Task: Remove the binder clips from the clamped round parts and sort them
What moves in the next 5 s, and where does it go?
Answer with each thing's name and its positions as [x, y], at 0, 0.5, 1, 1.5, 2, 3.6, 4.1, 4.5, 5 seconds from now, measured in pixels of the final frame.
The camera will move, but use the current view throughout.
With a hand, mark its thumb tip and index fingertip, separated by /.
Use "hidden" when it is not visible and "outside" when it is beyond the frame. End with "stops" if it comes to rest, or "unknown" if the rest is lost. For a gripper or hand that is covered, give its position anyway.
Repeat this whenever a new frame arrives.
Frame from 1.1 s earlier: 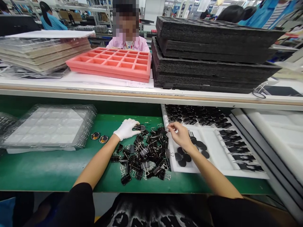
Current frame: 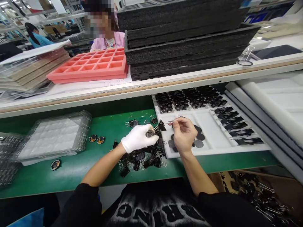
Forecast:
round part with black disc and clip: [134, 123] [134, 123] [131, 123] [129, 122] [129, 123] [144, 121] [148, 117] [150, 118] [149, 120]
black binder clip: [162, 126] [164, 131] [164, 123] [145, 118] [151, 122] hidden [152, 118] [152, 118] [154, 119]
left hand: [155, 137]/[152, 136] [155, 143]/[156, 127] [136, 121]/[137, 120] [129, 126]/[128, 121] [124, 113]/[126, 119] [139, 115]/[138, 117] [146, 111]/[142, 115] [149, 111]/[144, 115] [150, 124]/[144, 121]
right hand: [174, 120]/[175, 122] [161, 134]/[163, 128] [165, 121]/[162, 119] [145, 118]/[147, 114] [154, 107]/[150, 119] unknown

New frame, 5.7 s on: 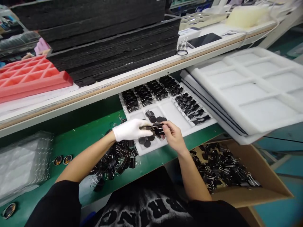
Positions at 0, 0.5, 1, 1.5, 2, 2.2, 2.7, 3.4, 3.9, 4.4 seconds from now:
round part with black disc and clip: [154, 129] [166, 101] [167, 105] stops
black binder clip: [160, 129] [170, 100] [171, 103] stops
round metal watch case: [58, 161] [58, 161] [58, 161] hidden hidden hidden hidden [95, 137] stops
black round disc: hidden hidden hidden hidden [142, 122] [117, 137] [104, 145] [97, 138] [96, 137] [95, 136]
black binder clip: hidden hidden hidden hidden hidden hidden hidden hidden [122, 124] [104, 126]
left hand: [152, 131]/[152, 130] [167, 103]/[163, 102] [159, 102]/[154, 101] [70, 142]/[75, 138] [72, 167]/[69, 155] [77, 160]/[77, 155] [73, 153]/[74, 154] [91, 134]/[99, 130] [91, 134]/[92, 130] [98, 140]/[94, 132]
right hand: [162, 125]/[160, 124] [171, 129]/[174, 122] [172, 129]/[171, 124] [160, 125]/[160, 118] [143, 126]/[145, 123] [117, 138]/[118, 137] [102, 146]/[106, 144] [91, 140]/[104, 136] [125, 121]/[118, 121] [106, 122]/[104, 124]

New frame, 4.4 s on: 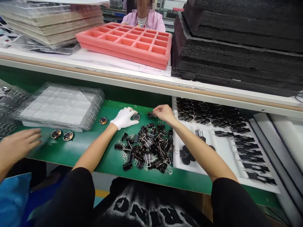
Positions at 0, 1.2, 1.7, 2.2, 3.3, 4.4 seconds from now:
round metal watch case: [136, 117] [142, 118] [140, 117] [140, 115] [143, 118] [178, 122]
black round disc: [136, 117] [143, 118] [141, 117] [141, 115] [144, 118] [172, 121]
black binder clip: [152, 115] [148, 119] [145, 116] hidden [139, 118] [168, 122]
black binder clip: hidden hidden hidden [149, 122] [149, 119] [177, 121]
left hand: [138, 122]/[136, 113] [146, 122]/[139, 117] [145, 120]/[137, 116] [140, 124]/[137, 111] [140, 122]/[140, 116] [139, 108]/[141, 119]
right hand: [156, 112]/[153, 112] [148, 102]/[147, 103] [149, 98]/[148, 102] [149, 122]/[153, 124] [150, 102]/[149, 104] [174, 124]/[170, 119]

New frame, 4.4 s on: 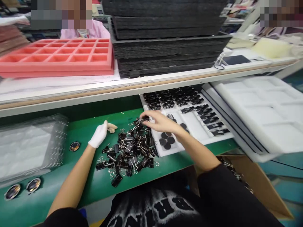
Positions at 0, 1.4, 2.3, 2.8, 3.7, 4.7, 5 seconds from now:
round metal watch case: [74, 146] [74, 146] [118, 126] [117, 127] [115, 128] [120, 125] [117, 126]
black round disc: hidden [167, 127] [124, 128] [120, 127] [115, 127] [121, 125] [118, 125]
left hand: [108, 120]/[116, 129] [103, 133]/[107, 135] [117, 120]/[121, 121] [115, 124]/[114, 120] [117, 130]/[115, 126] [123, 128]/[121, 123] [122, 129]/[115, 122]
right hand: [143, 122]/[139, 119] [168, 129]/[164, 127] [124, 128]/[125, 124] [137, 123]/[137, 121] [115, 108]/[117, 107] [121, 107]/[120, 108] [125, 120]/[120, 121]

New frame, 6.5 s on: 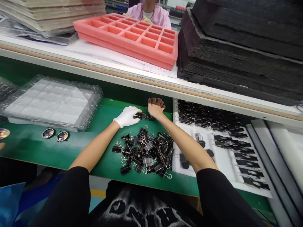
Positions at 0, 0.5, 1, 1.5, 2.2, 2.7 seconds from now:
round metal watch case: [143, 117] [148, 117] [149, 115] [154, 117] [240, 152] [238, 153]
black round disc: [143, 116] [148, 116] [149, 115] [154, 116] [240, 152] [239, 152]
black binder clip: [138, 115] [143, 116] [146, 114] [150, 115] [234, 150] [232, 150]
black binder clip: [151, 117] [153, 118] [154, 116] [159, 117] [246, 155] [245, 155]
left hand: [138, 118]/[141, 112] [143, 119]/[146, 112] [144, 114]/[143, 112] [139, 106]/[142, 111] [141, 109]/[142, 110] [142, 110]/[143, 111]
right hand: [149, 99]/[150, 100] [157, 101]/[153, 102] [154, 101]/[147, 103] [157, 120]/[157, 115] [232, 150]/[228, 147] [230, 151]/[230, 148]

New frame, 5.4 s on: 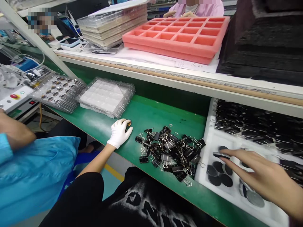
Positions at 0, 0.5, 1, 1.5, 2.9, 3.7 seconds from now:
round metal watch case: [128, 124] [163, 113] [168, 114] hidden [172, 118] [175, 119]
black round disc: [220, 155] [179, 113] [171, 114] hidden [172, 118] [175, 119]
black binder clip: hidden hidden hidden [184, 127] [180, 121] [181, 121]
left hand: [131, 127]/[129, 121] [164, 117]/[167, 103] [171, 119]/[173, 106] [172, 121]/[175, 115] [171, 122]/[177, 108] [175, 123]/[179, 108]
right hand: [227, 161]/[219, 155] [180, 114]/[178, 113] [176, 117]/[171, 117] [178, 128]/[176, 127] [185, 101]/[185, 103] [191, 102]/[188, 103]

